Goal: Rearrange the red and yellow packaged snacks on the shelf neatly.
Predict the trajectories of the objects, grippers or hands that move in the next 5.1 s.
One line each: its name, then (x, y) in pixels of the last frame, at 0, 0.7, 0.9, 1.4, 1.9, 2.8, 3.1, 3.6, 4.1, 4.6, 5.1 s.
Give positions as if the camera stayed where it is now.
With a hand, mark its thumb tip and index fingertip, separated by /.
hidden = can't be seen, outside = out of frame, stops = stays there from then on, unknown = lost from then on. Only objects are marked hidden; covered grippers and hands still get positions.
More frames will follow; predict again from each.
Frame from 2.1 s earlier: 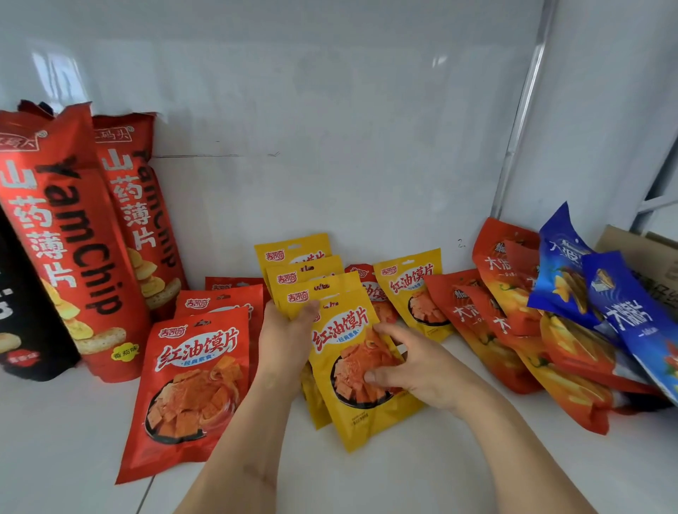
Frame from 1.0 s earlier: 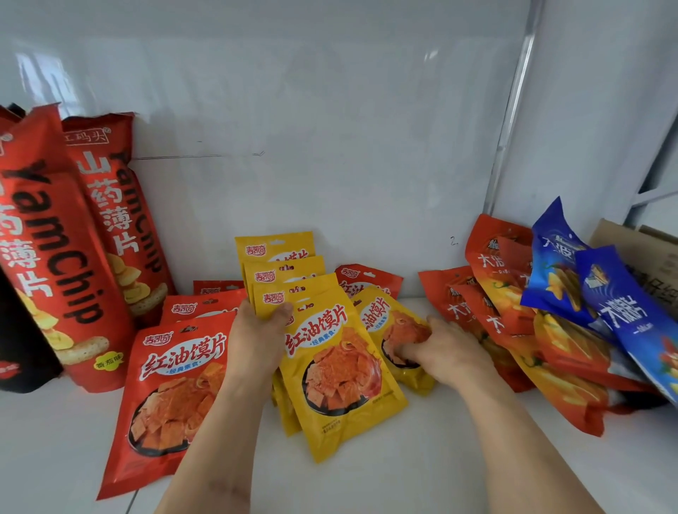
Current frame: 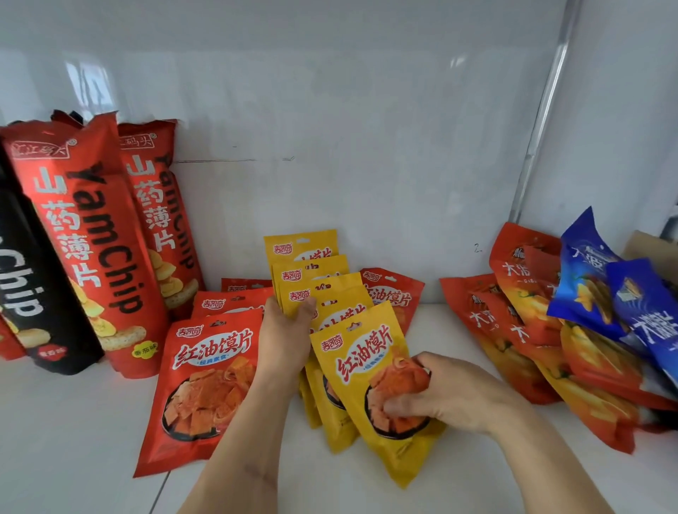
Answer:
stack of yellow snack packets: (318, 295) (314, 289) (308, 289) (315, 292) (334, 286) (329, 301) (333, 300) (340, 297) (312, 299) stops
yellow snack packet: (379, 387) (358, 380) (359, 377) (362, 381) (376, 382) (333, 383) (332, 378) (330, 375) (313, 382) stops
red snack packet: (392, 297) (392, 297) (392, 297) (403, 308) (439, 314) stops
left hand: (309, 290)/(299, 292) (329, 312)/(300, 290) (318, 309)/(293, 287) (326, 311)/(305, 289) (349, 315)/(339, 295) (322, 314)/(285, 306) (319, 318)/(287, 304) (314, 304)/(290, 277) (390, 309)/(373, 287) (533, 322)/(515, 312) (430, 301)/(416, 296)
right hand: (380, 409)/(398, 380) (346, 394)/(369, 361) (390, 302)/(386, 319) (405, 300)/(401, 325) (384, 319)/(387, 330) (337, 356)/(374, 343) (329, 359)/(375, 338) (329, 356)/(374, 341) (447, 353)/(452, 340) outside/(677, 328) (492, 354)/(476, 354)

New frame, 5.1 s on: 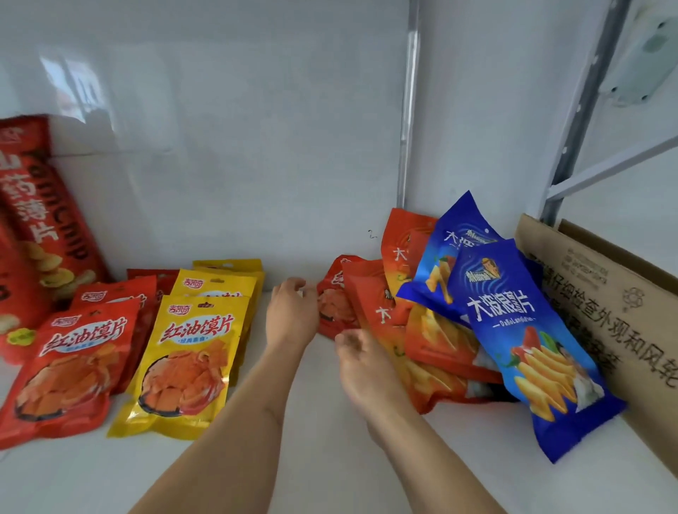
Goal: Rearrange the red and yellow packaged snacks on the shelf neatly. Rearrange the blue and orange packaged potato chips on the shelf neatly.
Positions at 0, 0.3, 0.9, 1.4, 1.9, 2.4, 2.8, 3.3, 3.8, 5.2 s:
red snack packet: (335, 299) (341, 300) (354, 330) (329, 315) (178, 339) (94, 372) (115, 362) stops
blue potato chip bag: (524, 339) (524, 339) (524, 339) (524, 339) (524, 339) (524, 339) (524, 339) (524, 339) (513, 392) (380, 262)
blue potato chip bag: (450, 254) (450, 254) (450, 254) (450, 254) (450, 254) (450, 254) (450, 254) (450, 254) (450, 254) (471, 264)
left hand: (309, 286)/(304, 282) (324, 289)/(305, 286) (351, 297)/(332, 310) (299, 295)/(296, 292) (113, 333)/(102, 324) outside outside (210, 387)/(219, 374) (525, 408)/(457, 413) (357, 269)/(363, 271)
right hand: (340, 333)/(334, 334) (361, 308)/(355, 320) (371, 311)/(367, 330) (356, 317)/(354, 329) (275, 346)/(290, 345) (114, 385)/(143, 388) (82, 423)/(113, 411) (277, 392)/(294, 401) (546, 353)/(560, 343) (465, 275)/(490, 292)

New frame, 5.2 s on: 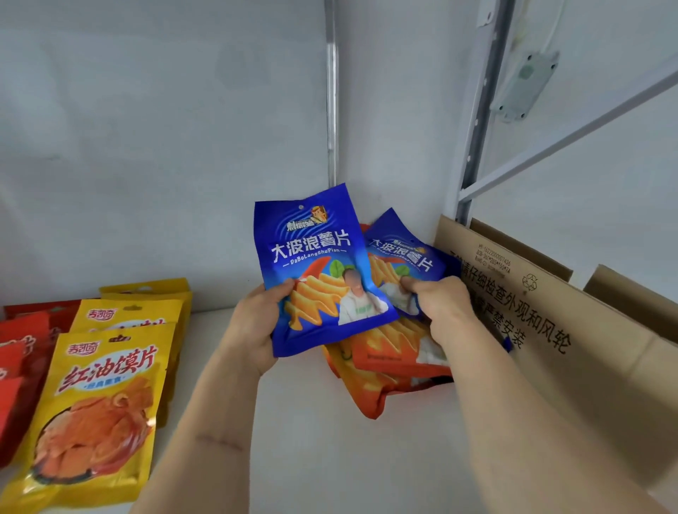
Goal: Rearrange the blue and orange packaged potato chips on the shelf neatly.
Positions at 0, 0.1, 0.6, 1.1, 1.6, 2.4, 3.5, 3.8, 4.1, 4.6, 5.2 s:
blue potato chip bag: (318, 270) (309, 272) (285, 278) (298, 233) (316, 217) (319, 243) (271, 224) (267, 212) (270, 209) (268, 224) (257, 218)
blue potato chip bag: (403, 265) (401, 270) (431, 271) (331, 322) (346, 315) (347, 333) (305, 305) (302, 247) (302, 241) (293, 256) (282, 253)
blue potato chip bag: hidden hidden hidden (464, 304) (464, 304) (485, 285) (401, 298) (360, 341) (356, 341) (358, 348) (348, 342)
left hand: (296, 280)/(302, 281) (282, 278)/(288, 282) (254, 285)/(259, 293) (302, 281)/(303, 286) (326, 285)/(320, 282) (330, 295)/(321, 297) (287, 272)/(278, 275) (264, 261)/(279, 274) (287, 264)/(285, 270) (306, 291)/(287, 282) (297, 291)/(277, 284)
right hand: (398, 275)/(421, 289) (404, 285)/(413, 295) (444, 291)/(454, 296) (352, 308)/(363, 310) (463, 290)/(462, 315) (473, 275)/(475, 282) (433, 266)/(444, 276) (381, 304)/(392, 315) (373, 308)/(385, 315) (454, 275)/(438, 305) (447, 276)/(436, 279)

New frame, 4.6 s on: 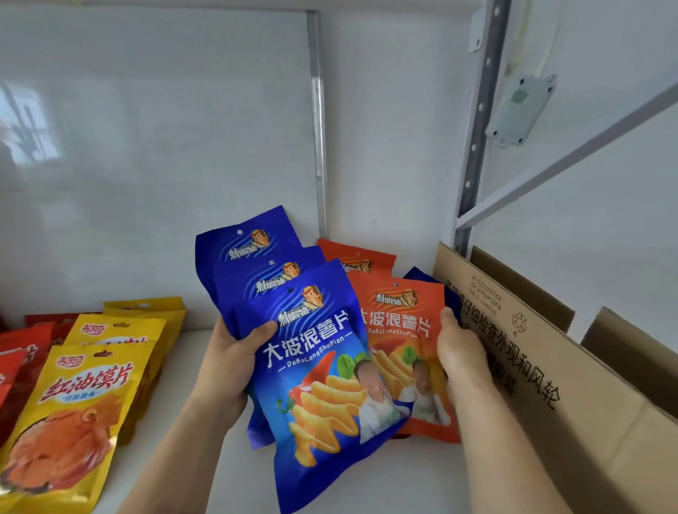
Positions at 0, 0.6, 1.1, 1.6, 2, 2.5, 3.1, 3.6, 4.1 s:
blue potato chip bag: (246, 249) (238, 245) (238, 246) (240, 243) (223, 237) (214, 236) (224, 234) (138, 198) (210, 281)
blue potato chip bag: (270, 281) (262, 282) (263, 284) (268, 281) (256, 273) (257, 269) (261, 258) (192, 220) (252, 300)
blue potato chip bag: (323, 382) (314, 375) (314, 374) (316, 373) (304, 369) (268, 291) (270, 287) (180, 255) (230, 330)
blue potato chip bag: (440, 291) (435, 294) (441, 286) (440, 235) (398, 277) (322, 386) (318, 391) (185, 411) (206, 451)
left hand: (278, 317)/(264, 307) (269, 317)/(255, 309) (270, 318)/(257, 312) (272, 316)/(259, 309) (258, 307)/(240, 302) (228, 297)/(227, 296) (270, 314)/(243, 296) (152, 300)/(137, 272) (203, 357)/(201, 343)
right hand: (445, 307)/(428, 339) (438, 308)/(428, 310) (409, 287)/(405, 305) (451, 236)/(450, 252) (417, 232)/(429, 248) (326, 330)/(341, 352) (324, 328)/(341, 351) (196, 332)/(232, 315) (219, 381)/(259, 364)

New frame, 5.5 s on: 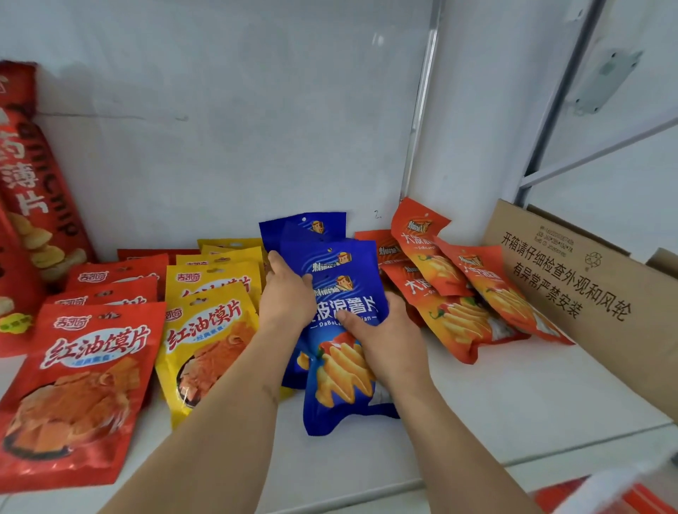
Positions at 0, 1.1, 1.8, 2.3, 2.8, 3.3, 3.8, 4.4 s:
blue potato chip bag: (302, 231) (404, 216) stops
blue potato chip bag: (318, 249) (305, 238) (305, 238) (305, 238) (305, 238) hidden hidden hidden
blue potato chip bag: (334, 263) (369, 251) stops
blue potato chip bag: (347, 344) (378, 349) stops
orange potato chip bag: (427, 246) (427, 246) (443, 237) (471, 206) (463, 191) (387, 168) (375, 166) (400, 171)
orange potato chip bag: (500, 291) (503, 285) (487, 286) (482, 281) (474, 278) (408, 262) (400, 254) (418, 263)
orange potato chip bag: (450, 313) (450, 313) (450, 313) (450, 313) (450, 313) (450, 313) (472, 320) (537, 269)
left hand: (305, 272)/(270, 252) (417, 243)/(392, 231) (435, 250)/(441, 248) (458, 235)/(456, 245) (468, 258)/(448, 250) (387, 252)/(384, 246) (374, 243)/(372, 241) (392, 244)/(390, 244)
right hand: (337, 306)/(373, 293) (510, 269)/(515, 265) (496, 283)/(503, 276) (487, 284)/(488, 268) (481, 269)/(479, 256) (478, 248)/(471, 251) (448, 289)/(455, 289) (520, 243)/(521, 243)

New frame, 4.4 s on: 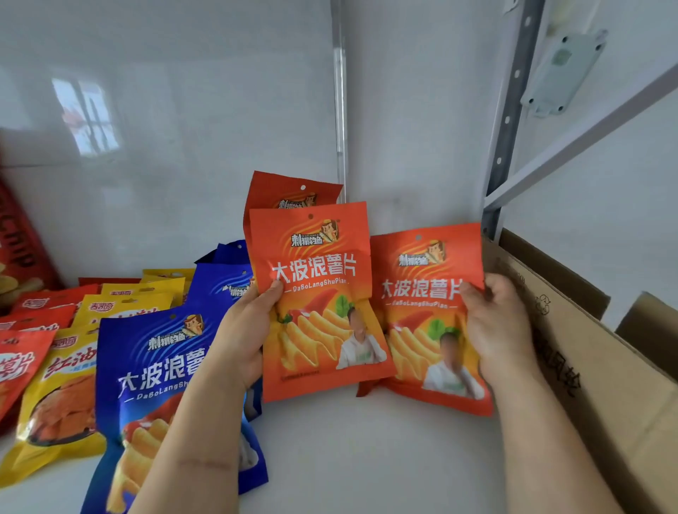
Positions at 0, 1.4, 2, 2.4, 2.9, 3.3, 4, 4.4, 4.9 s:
orange potato chip bag: (291, 198) (302, 191) (301, 201) (288, 205) (282, 204) (286, 203) (298, 211) (300, 212) (324, 227)
orange potato chip bag: (318, 300) (320, 241) (321, 239) (304, 240) (298, 237) (302, 237) (320, 241) (328, 240) (392, 214)
orange potato chip bag: (432, 316) (367, 340) (351, 349) (333, 343) (329, 337) (333, 340) (319, 273) (333, 268) (427, 244)
orange potato chip bag: (367, 388) (367, 388) (367, 388) (392, 302) (397, 292) (462, 220) (380, 380) (383, 381) (447, 377)
left hand: (283, 278)/(293, 277) (287, 270)/(305, 271) (315, 288)/(311, 281) (298, 286)/(295, 278) (291, 284)/(289, 275) (294, 284)/(290, 275) (301, 283)/(312, 281) (332, 287)/(325, 280) (394, 290)/(385, 276)
right hand: (460, 278)/(462, 278) (404, 283)/(405, 286) (387, 287)/(391, 294) (390, 285)/(407, 306) (404, 291)/(400, 301) (491, 223)/(494, 235) (398, 334)/(405, 358) (402, 336)/(410, 360) (465, 331)/(463, 340)

